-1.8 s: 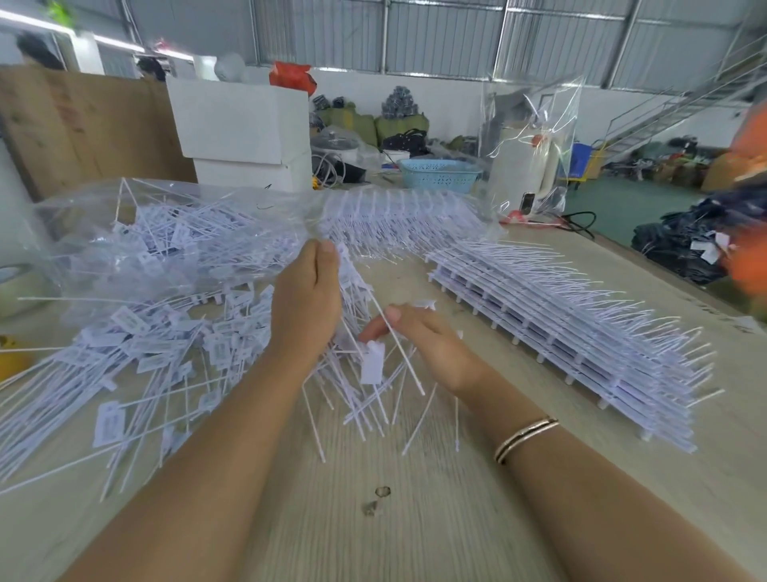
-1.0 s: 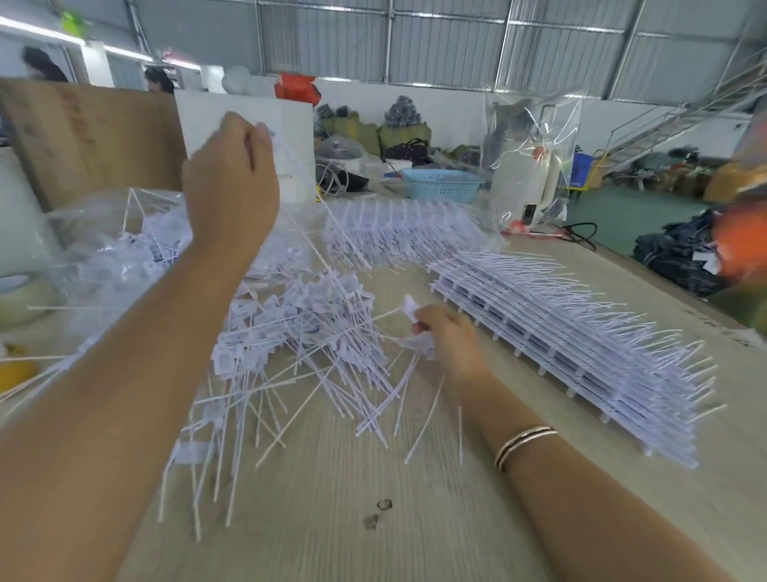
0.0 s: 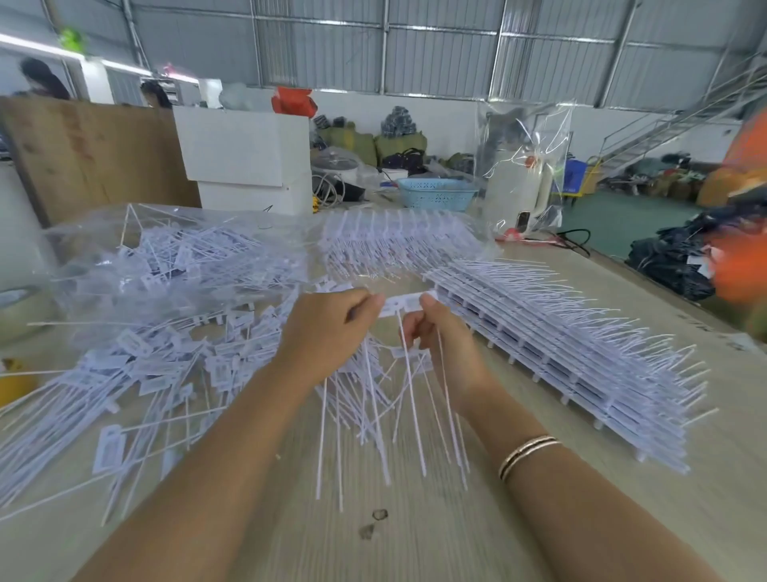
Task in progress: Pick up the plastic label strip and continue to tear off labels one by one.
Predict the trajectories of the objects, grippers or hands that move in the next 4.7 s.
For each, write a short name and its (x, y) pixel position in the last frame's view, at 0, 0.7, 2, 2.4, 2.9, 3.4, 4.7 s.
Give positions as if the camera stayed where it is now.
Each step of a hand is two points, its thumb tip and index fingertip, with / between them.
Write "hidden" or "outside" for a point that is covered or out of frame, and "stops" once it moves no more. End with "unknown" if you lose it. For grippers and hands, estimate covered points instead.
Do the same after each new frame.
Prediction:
short white plastic label strip: (393, 305) (380, 322) (380, 328) (345, 300) (379, 328) (386, 329) hidden
heap of loose white labels: (357, 360) (357, 360) (357, 360) (357, 360) (357, 360) (357, 360) (345, 343)
left hand: (377, 291)/(351, 323) (374, 287)/(370, 323) (376, 312)/(379, 339) (341, 281)/(348, 316) (366, 322)/(376, 290) (373, 304)/(373, 332) (329, 288)/(330, 301)
right hand: (414, 299)/(403, 337) (382, 312)/(377, 338) (378, 318)/(377, 340) (417, 289)/(413, 314) (369, 319)/(375, 351) (376, 327)/(379, 346) (337, 342)/(404, 315)

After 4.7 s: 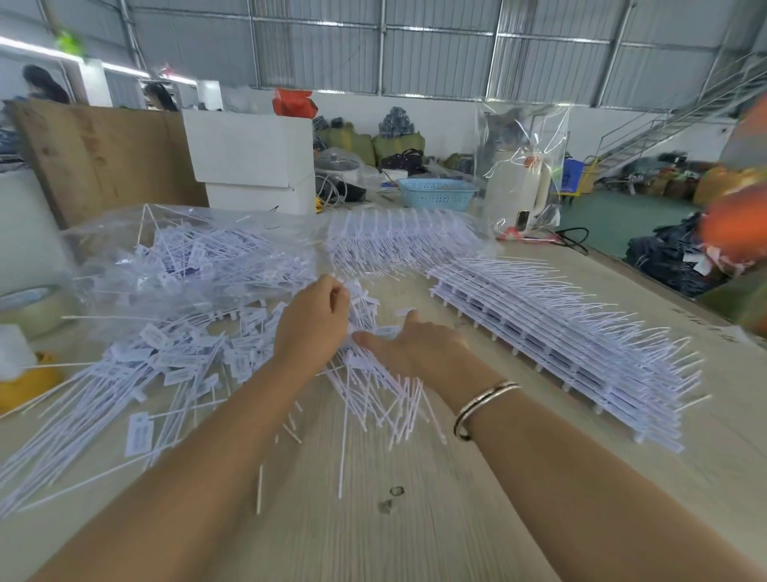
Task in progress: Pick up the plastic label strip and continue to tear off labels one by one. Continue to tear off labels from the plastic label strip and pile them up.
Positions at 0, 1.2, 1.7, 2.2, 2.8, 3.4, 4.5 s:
heap of loose white labels: (357, 336) (295, 338) (324, 335) (301, 331) (270, 330) (235, 334) (209, 345)
left hand: (342, 283)/(342, 296) (248, 332)/(265, 329) (307, 345)/(284, 318) (292, 332)/(254, 315) (301, 326)/(249, 299) (327, 371)/(327, 341) (314, 353)/(314, 335)
right hand: (351, 334)/(412, 309) (299, 349)/(345, 304) (386, 341)/(412, 364) (361, 318)/(370, 317) (314, 336)/(323, 325) (388, 324)/(377, 342) (431, 342)/(422, 336)

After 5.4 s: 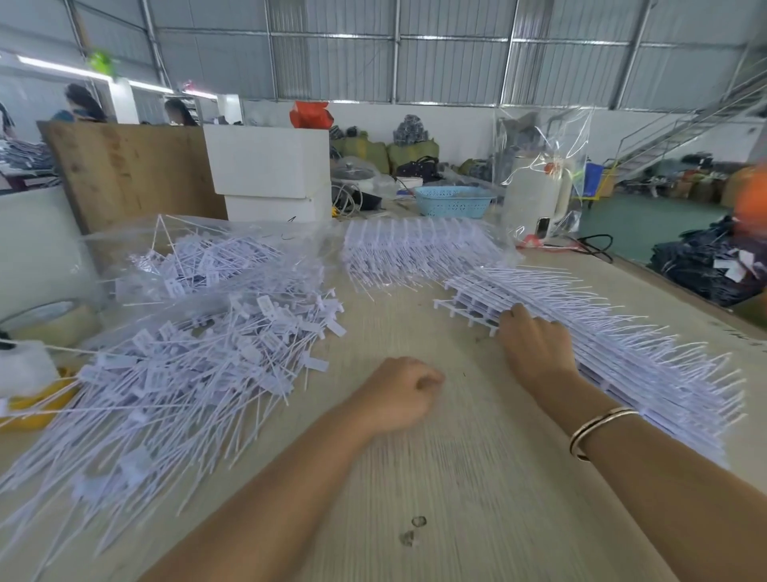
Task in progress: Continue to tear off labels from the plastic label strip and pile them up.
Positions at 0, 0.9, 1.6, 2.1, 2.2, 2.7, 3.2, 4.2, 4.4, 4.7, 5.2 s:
long white plastic label strip: (497, 322) (424, 372) (391, 425) (343, 434) (316, 429) (314, 376) (399, 346) (317, 409) (317, 410) (298, 416) (280, 425)
left hand: (432, 378)/(442, 369) (387, 355)/(400, 358) (385, 363)/(382, 340) (390, 366)/(387, 385) (386, 377)/(378, 390) (389, 347)/(374, 356) (390, 329)/(377, 341) (417, 322)/(429, 351) (419, 320)/(430, 351) (419, 331)/(414, 364) (397, 312)/(401, 350)
right hand: (520, 334)/(507, 320) (456, 341)/(466, 364) (480, 363)/(474, 373) (502, 334)/(507, 363) (487, 323)/(507, 357) (452, 315)/(439, 329) (446, 336)/(452, 341) (435, 330)/(442, 343) (439, 326)/(444, 340) (422, 349)/(437, 366) (434, 338)/(438, 363)

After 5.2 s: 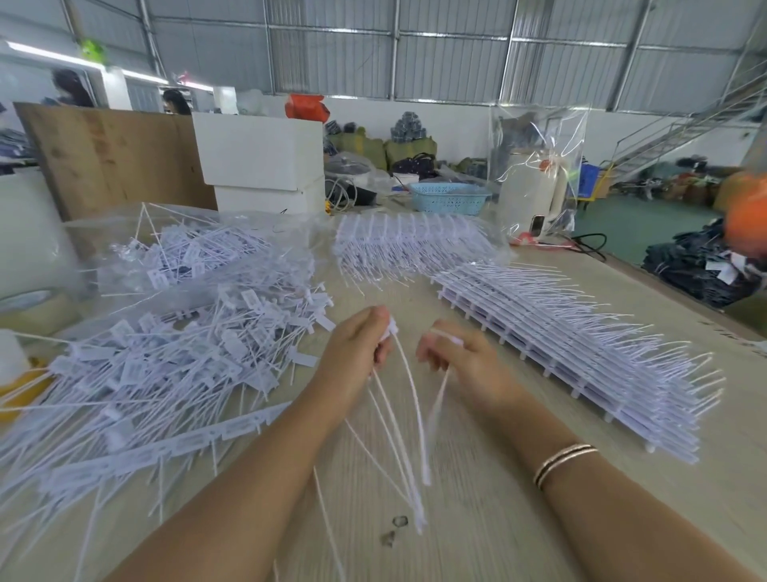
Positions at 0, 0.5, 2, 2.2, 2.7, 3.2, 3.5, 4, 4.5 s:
long white plastic label strip: (258, 420) (259, 420) (234, 427) (228, 436) (230, 430) (230, 430) (401, 346) (387, 363) (347, 372)
left hand: (383, 306)/(386, 344) (393, 344)/(401, 336) (397, 352)/(375, 380) (394, 343)/(384, 373) (384, 357)/(385, 382) (397, 337)/(408, 332) (405, 319)/(400, 331) (397, 339)/(395, 372) (373, 323)/(367, 359)
right hand: (420, 333)/(423, 358) (405, 339)/(410, 362) (402, 351)/(414, 372) (406, 343)/(410, 360) (416, 327)/(413, 320) (405, 333)/(406, 351) (424, 324)/(421, 336) (403, 347)/(403, 360) (433, 322)/(426, 335)

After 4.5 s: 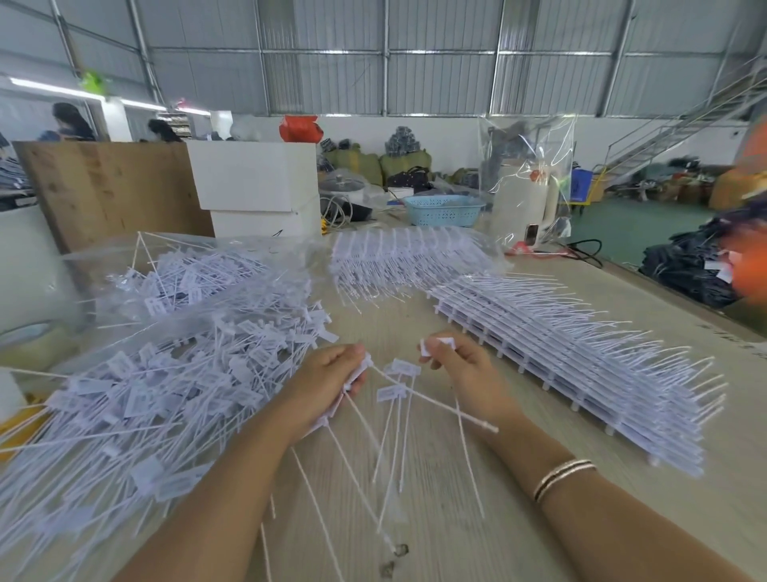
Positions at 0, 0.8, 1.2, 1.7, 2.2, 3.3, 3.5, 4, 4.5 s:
long white plastic label strip: (342, 394) (387, 378) (389, 368) (367, 369) (392, 376) (378, 368) (384, 373) (391, 371) (397, 354)
left hand: (366, 343)/(362, 380) (388, 366)/(381, 403) (388, 346)/(399, 382) (376, 365)/(389, 377) (388, 373)/(389, 381) (372, 366)/(384, 387) (383, 368)/(391, 367) (385, 362)/(367, 393) (391, 336)/(386, 367)
right hand: (426, 339)/(420, 352) (399, 355)/(409, 376) (406, 346)/(404, 366) (409, 343)/(405, 353) (410, 344)/(420, 368) (413, 338)/(401, 328) (388, 353)/(396, 378) (395, 357)/(400, 375) (406, 339)/(408, 355)

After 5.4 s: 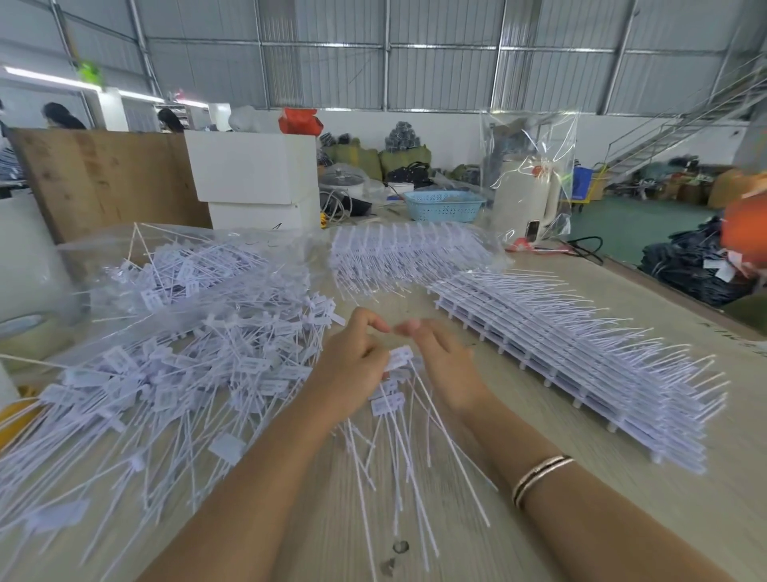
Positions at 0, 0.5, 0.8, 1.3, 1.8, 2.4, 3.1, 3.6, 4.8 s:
long white plastic label strip: (393, 359) (391, 351) (354, 315) (393, 360) (389, 340) hidden hidden hidden hidden
small bunch of white labels: (391, 398) (391, 398) (391, 398) (391, 398) (391, 398) (391, 398) (406, 392) (368, 362) (327, 342)
left hand: (378, 344)/(391, 332) (382, 332)/(387, 362) (349, 305)/(358, 338) (380, 355)/(395, 350) (377, 325)/(386, 349) (394, 296)/(374, 323) (395, 358)/(387, 401) (388, 359)/(374, 363) (345, 375)/(348, 361)
right hand: (406, 316)/(390, 329) (394, 341)/(397, 363) (446, 303)/(439, 327) (394, 333)/(386, 355) (388, 342)/(393, 355) (404, 297)/(413, 302) (407, 383)/(422, 407) (393, 374)/(374, 351) (494, 357)/(490, 344)

